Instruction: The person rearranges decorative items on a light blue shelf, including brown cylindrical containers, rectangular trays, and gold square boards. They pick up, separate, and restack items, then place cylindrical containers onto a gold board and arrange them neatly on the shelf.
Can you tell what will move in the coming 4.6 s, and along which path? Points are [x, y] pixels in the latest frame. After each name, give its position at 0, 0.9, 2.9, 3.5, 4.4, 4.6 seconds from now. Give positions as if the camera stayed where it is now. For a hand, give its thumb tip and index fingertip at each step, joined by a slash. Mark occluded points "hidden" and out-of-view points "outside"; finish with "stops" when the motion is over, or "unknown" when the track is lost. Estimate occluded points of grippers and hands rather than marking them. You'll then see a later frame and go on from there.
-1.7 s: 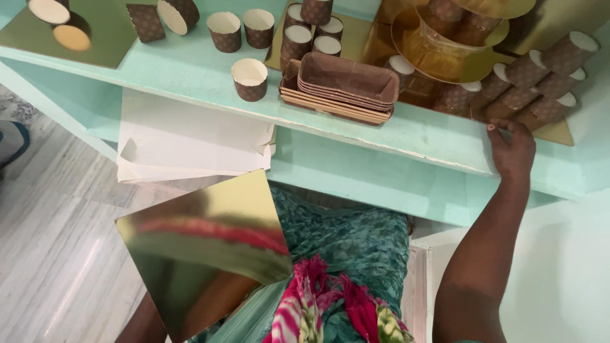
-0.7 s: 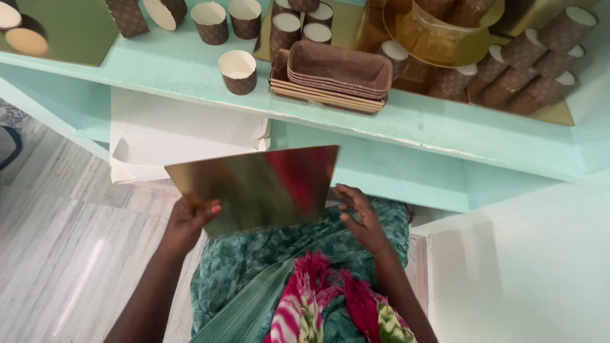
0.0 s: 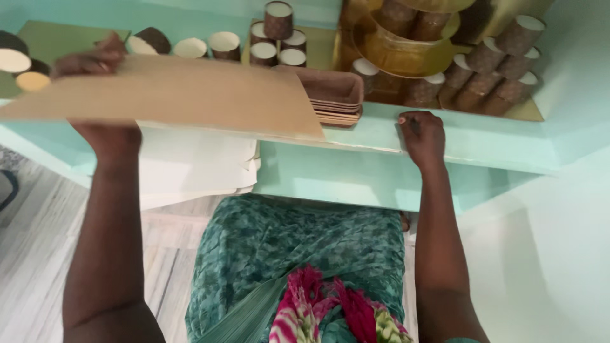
square gold board: [181, 95] [250, 9] [299, 20] hidden hidden hidden
brown dotted paper cup: [226, 95] [226, 95] [226, 95] [208, 125] [245, 118] [245, 118]
left hand: [106, 70]/[104, 74] outside outside [224, 33]/[228, 22] [216, 20]/[213, 16] [238, 38]/[239, 31]
right hand: [399, 119]/[399, 115] [388, 124]/[395, 112] stops

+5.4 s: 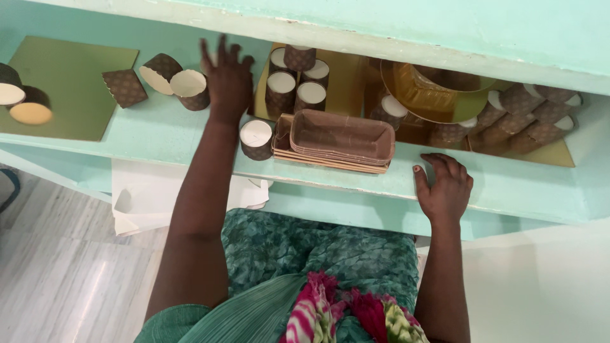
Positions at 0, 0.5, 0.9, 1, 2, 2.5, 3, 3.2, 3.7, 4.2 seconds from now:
brown dotted paper cup: [222, 72] [213, 71] [208, 75] stops
left hand: [249, 76]/[249, 64] [258, 85]/[263, 71] [255, 89]/[255, 82] [255, 90]/[256, 81] [252, 34]/[249, 24] [243, 42]/[238, 34] [243, 45]/[237, 37] stops

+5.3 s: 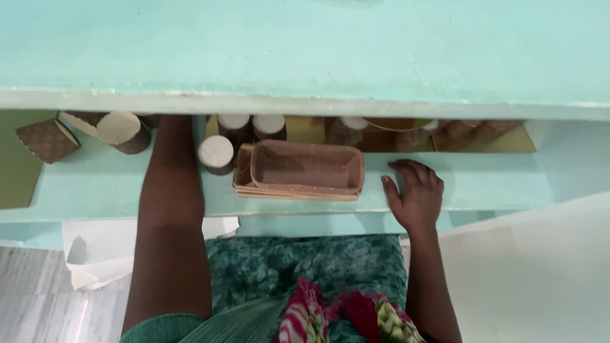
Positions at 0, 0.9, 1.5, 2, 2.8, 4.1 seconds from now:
left hand: [186, 58]/[178, 49] [213, 88]/[208, 67] [216, 87]/[204, 63] [215, 86]/[211, 67] [206, 78]/[200, 65] [187, 141]/[178, 117]
right hand: [385, 178]/[393, 165] [368, 177]/[381, 152] [368, 176]/[383, 153] [368, 175]/[383, 154] [368, 176]/[383, 155] [367, 172]/[377, 152]

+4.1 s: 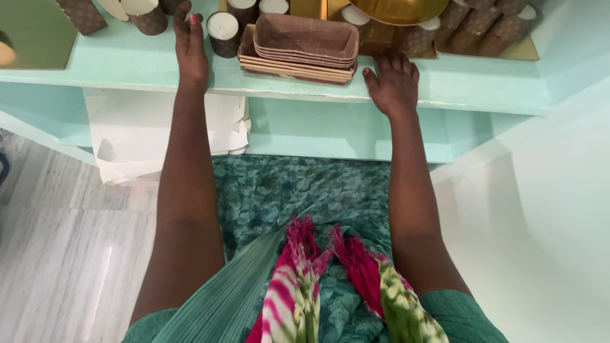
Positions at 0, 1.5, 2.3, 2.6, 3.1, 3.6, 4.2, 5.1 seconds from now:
stack of tan-edged loaf trays: [295, 67] [295, 67] [295, 67] [295, 67] [295, 67] [302, 67] [313, 17] [332, 14]
stack of brown floral loaf trays: [306, 40] [306, 40] [306, 40] [306, 40] [306, 40] [310, 47] [285, 13] [302, 25]
left hand: [193, 23]/[186, 4] [196, 29]/[182, 5] [218, 32]/[201, 9] [216, 33]/[199, 9] [282, 59]/[255, 24] [293, 81]/[290, 64] [305, 47]/[293, 28] [317, 45]/[306, 19]
right hand: [367, 71]/[378, 55] [369, 72]/[385, 60] [371, 70]/[385, 56] [373, 70]/[388, 58] [373, 69]/[387, 56] [373, 68]/[386, 52] [374, 66]/[389, 58] [345, 74]/[371, 34]

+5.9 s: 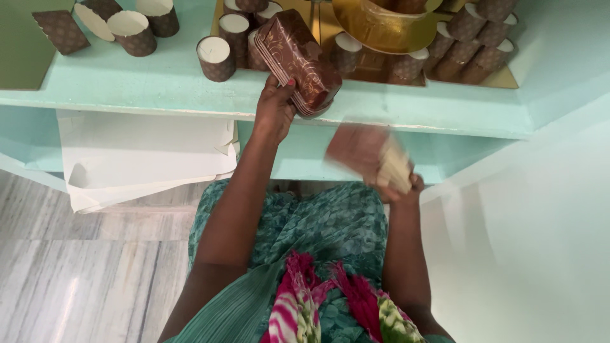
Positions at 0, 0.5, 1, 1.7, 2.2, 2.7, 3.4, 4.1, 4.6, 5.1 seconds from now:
stack of tan-edged loaf trays: [370, 157] [329, 137] stops
stack of brown floral loaf trays: [297, 62] [298, 64] [300, 67] [295, 77] [294, 75] [168, 81] [117, 93] [129, 69] stops
single brown floral loaf tray: hidden hidden hidden [304, 68] [343, 43] [334, 47] [319, 56] [308, 64] [292, 94] [296, 95]
brown dotted paper cup: [215, 58] [215, 58] [215, 58] [215, 58] [215, 58] [215, 58] [215, 58] [215, 58] [184, 34] [189, 41]
left hand: [291, 81]/[291, 64] [290, 83]/[292, 68] [296, 85]/[296, 73] [292, 89]/[296, 73] [279, 91]/[286, 77] [155, 110]/[135, 96] [103, 125]/[88, 104] [201, 70]/[166, 46] [190, 10]/[189, 3] [198, 22]/[189, 12]
right hand: [412, 178]/[388, 152] [364, 151]/[375, 139] [344, 106]/[359, 82] [319, 100]/[337, 63] [365, 78]/[368, 60] [349, 80]/[359, 63] [335, 90]/[353, 60] [328, 96]/[344, 61] [316, 110]/[321, 72] [319, 104]/[323, 74]

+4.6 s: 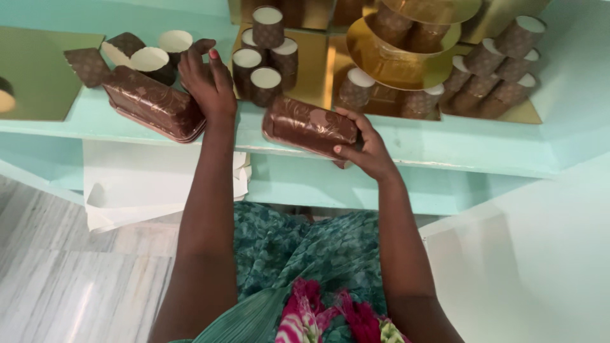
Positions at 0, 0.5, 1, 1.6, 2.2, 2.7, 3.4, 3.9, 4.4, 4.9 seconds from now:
single brown floral loaf tray: [311, 128] [315, 129] [444, 128] [536, 137] [506, 130] [501, 135] stops
brown dotted paper cup: [207, 72] [212, 77] [218, 82] [219, 79] [221, 82] [209, 82] [206, 90] [221, 88] stops
brown dotted paper cup: [266, 86] [266, 86] [266, 86] [266, 86] [266, 86] [266, 86] [266, 86] [266, 86] [269, 92] [323, 62]
left hand: [214, 51]/[213, 43] [221, 60]/[212, 50] [227, 70]/[208, 55] [228, 72]/[205, 53] [219, 66]/[195, 57] [207, 61]/[180, 51] [195, 59]/[163, 58] [204, 56]/[186, 53] [199, 59]/[206, 62] [215, 72]/[204, 68]
right hand: [335, 147]/[341, 109] [339, 142]/[344, 111] [461, 168]/[479, 142] [533, 166]/[573, 154] [532, 156]/[543, 127] [549, 154]/[551, 124] [390, 137]/[384, 136] [360, 134]/[356, 126] [260, 105]/[261, 69] [309, 71]/[318, 46]

